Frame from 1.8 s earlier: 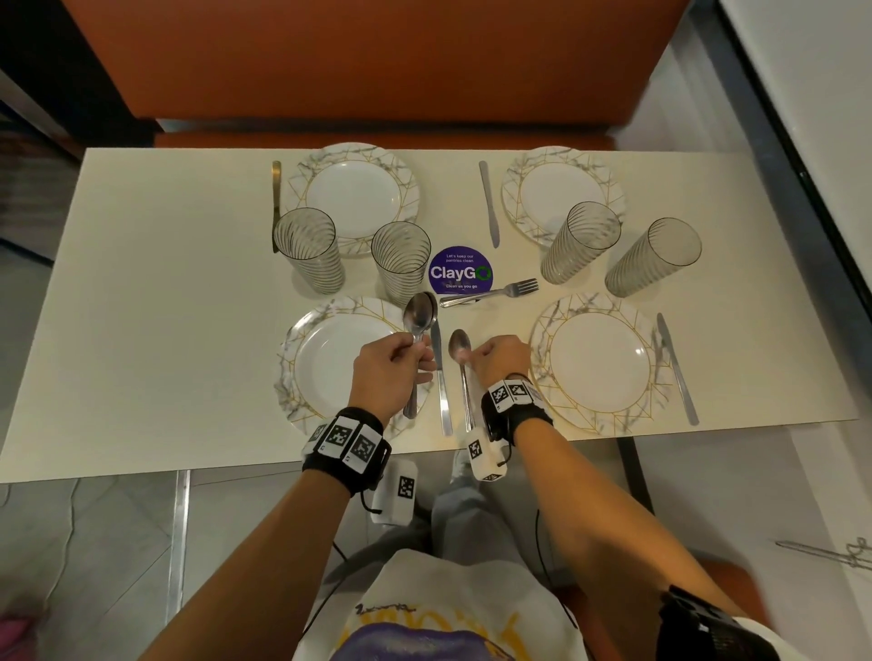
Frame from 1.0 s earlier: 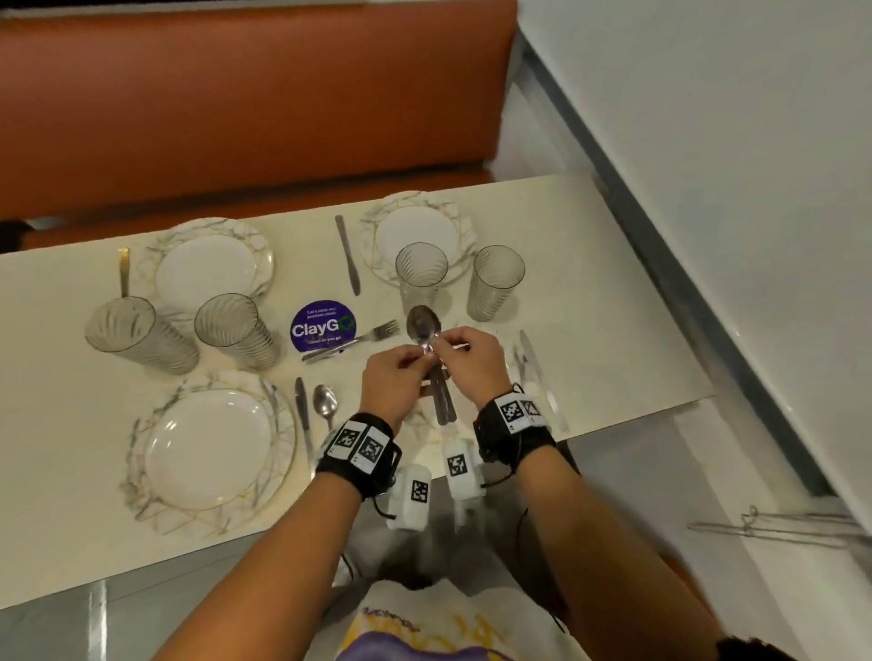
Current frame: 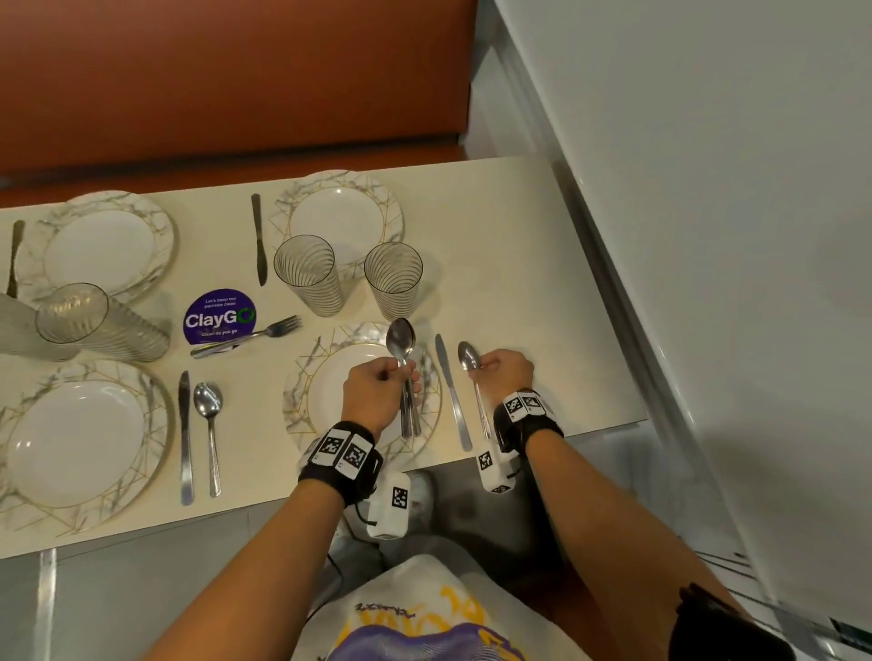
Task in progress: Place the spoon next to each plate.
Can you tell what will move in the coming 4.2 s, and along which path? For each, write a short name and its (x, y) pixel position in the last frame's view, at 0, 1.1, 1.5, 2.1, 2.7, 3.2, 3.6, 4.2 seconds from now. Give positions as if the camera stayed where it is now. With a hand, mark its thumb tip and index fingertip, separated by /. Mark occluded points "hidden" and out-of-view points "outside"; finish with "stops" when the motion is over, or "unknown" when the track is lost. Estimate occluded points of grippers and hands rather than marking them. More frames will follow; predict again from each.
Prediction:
metal spoon: hidden hidden hidden hidden (222, 238) (259, 254) (254, 248) (236, 226)
metal spoon: (405, 372) (402, 360) (327, 369) (116, 298) (226, 278) (266, 334) (273, 321) (256, 307)
left hand: (410, 366)/(414, 376) (402, 357)/(414, 360) (329, 355)/(345, 352) (89, 287)/(77, 256) (183, 228)/(196, 227) (241, 245)/(241, 247) (240, 236)/(230, 248) (204, 218)/(208, 227)
right hand: (472, 373)/(475, 370) (434, 308)/(435, 313) (325, 320)/(327, 316) (189, 312)/(190, 300) (238, 301)/(234, 300) (272, 348)/(267, 349) (273, 334)/(273, 335) (260, 327)/(256, 325)

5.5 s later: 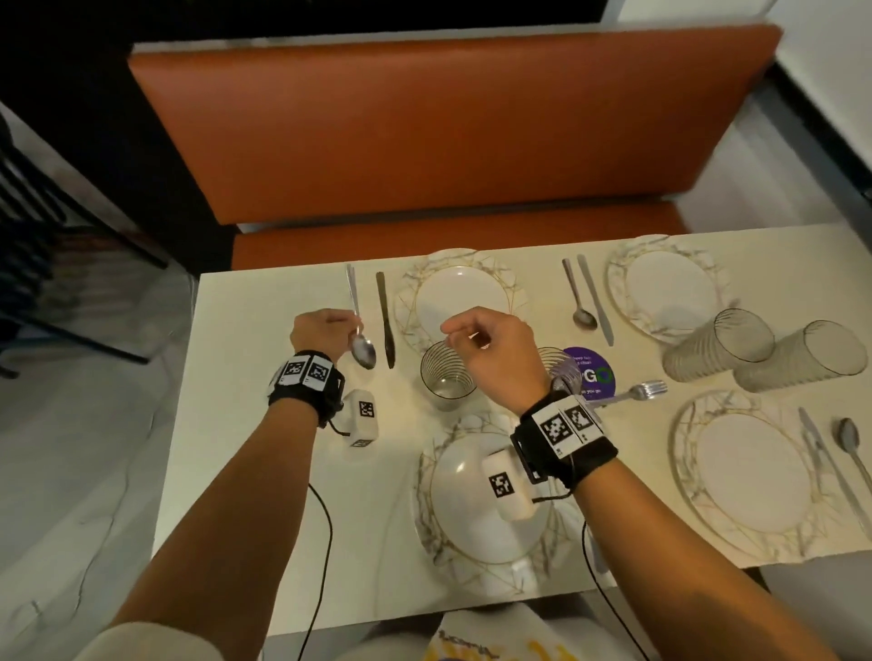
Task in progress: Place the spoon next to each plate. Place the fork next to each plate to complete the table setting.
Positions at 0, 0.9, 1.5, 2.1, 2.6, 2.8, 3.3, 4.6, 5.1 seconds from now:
metal fork: (624, 397) (624, 397) (624, 397) (632, 394) (635, 390) (645, 372) (670, 363) (472, 465) (504, 481)
left hand: (358, 326)/(361, 322) (363, 321)/(357, 327) (476, 237)/(479, 239) (636, 398)/(629, 386) (622, 401)/(628, 396) (642, 384)/(642, 375) (671, 369)/(687, 357) (472, 472)/(462, 462) (397, 510)/(398, 508)
right hand: (454, 333)/(443, 327) (492, 324)/(481, 321) (639, 335)/(627, 327) (660, 400)/(645, 381) (672, 399)/(655, 378) (672, 374)/(660, 351) (675, 339)/(660, 334) (471, 435)/(468, 424) (497, 452)/(496, 447)

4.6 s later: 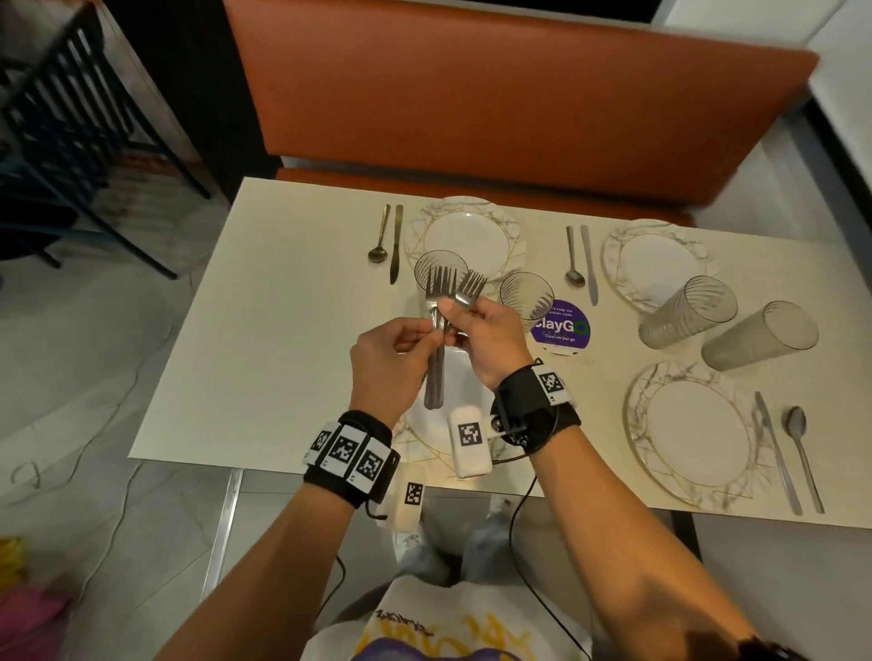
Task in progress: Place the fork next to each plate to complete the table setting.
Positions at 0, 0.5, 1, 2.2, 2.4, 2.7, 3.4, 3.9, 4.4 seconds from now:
metal fork: hidden hidden hidden hidden (624, 400) (607, 425) (609, 432) stops
metal fork: (439, 334) (464, 364) (473, 376) (665, 397) (689, 402) (708, 415) (708, 417) (723, 368) (748, 283)
left hand: (437, 334)/(431, 327) (371, 388)/(371, 385) (366, 397)/(372, 397) (652, 394)/(640, 379) (633, 394)/(626, 381) (614, 411)/(611, 405) (616, 416)/(610, 414) (717, 369)/(704, 375) (709, 263)/(682, 242)
right hand: (443, 306)/(443, 302) (463, 336)/(464, 335) (470, 351)/(471, 351) (658, 371)/(651, 375) (677, 374)/(671, 380) (701, 386)/(690, 396) (700, 389)/(690, 399) (700, 337)/(693, 347) (750, 305)/(741, 304)

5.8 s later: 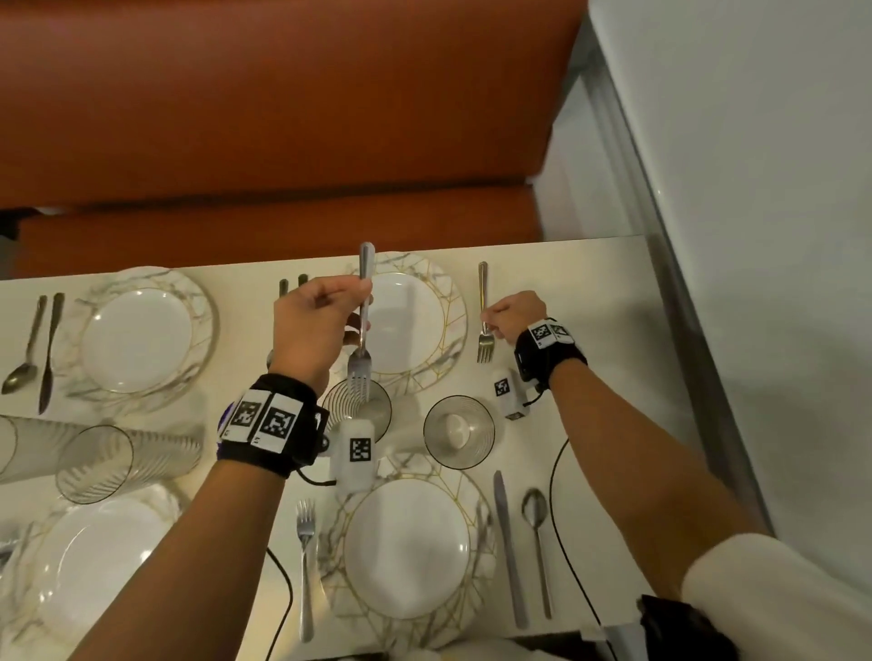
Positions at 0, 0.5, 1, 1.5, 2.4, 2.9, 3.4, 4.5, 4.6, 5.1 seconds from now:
metal fork: (364, 320) (362, 318) (339, 333) (214, 401) (228, 346) (228, 335) stops
ribbed drinking glass: (27, 448) (27, 448) (27, 448) (27, 448) (27, 448) (27, 448) (27, 448) outside outside outside
ribbed drinking glass: (125, 461) (125, 461) (125, 461) (125, 461) (125, 461) (125, 461) (125, 461) (126, 478) (123, 480) (135, 484)
left hand: (365, 285)/(361, 286) (363, 281)/(360, 281) (337, 298)/(337, 297) (197, 362)/(202, 360) (195, 503)/(200, 501) (180, 514)/(187, 515) (94, 545)/(92, 568) outside outside (53, 440)/(53, 404)
right hand: (485, 320)/(484, 322) (480, 323)/(487, 322) (470, 254)/(462, 258) (191, 411)/(222, 397) (228, 352)/(225, 354) (226, 336)/(239, 341) (167, 348)/(167, 349) (72, 528)/(87, 452) (65, 535)/(91, 443) (189, 451)/(209, 411)

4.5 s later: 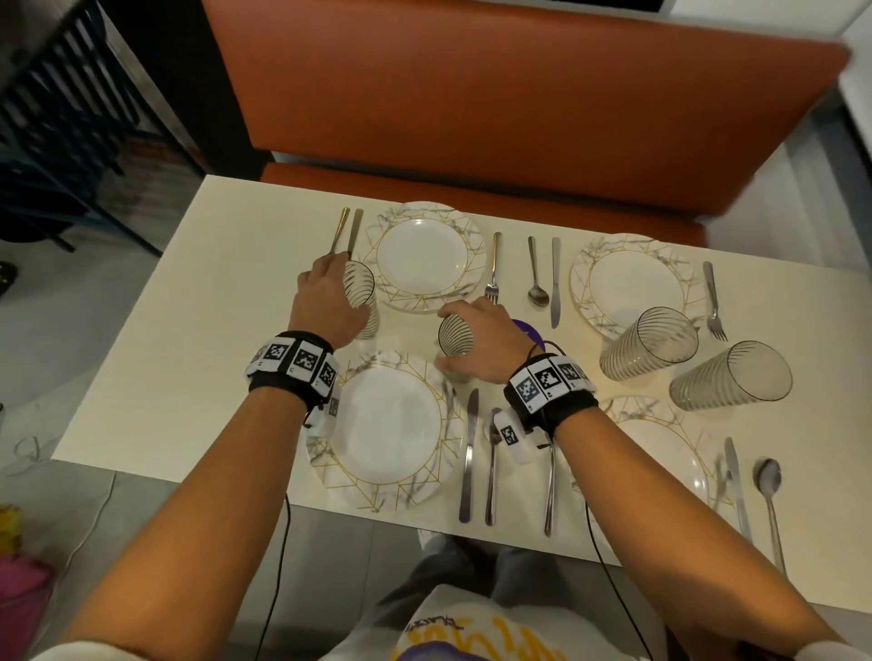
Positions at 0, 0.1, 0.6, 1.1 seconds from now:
left hand: (364, 310)/(343, 258) (372, 313)/(345, 255) (515, 271)/(514, 247) (711, 375)/(663, 293)
right hand: (437, 364)/(443, 312) (435, 365)/(449, 306) (609, 306)/(616, 284) (752, 378)/(779, 321)

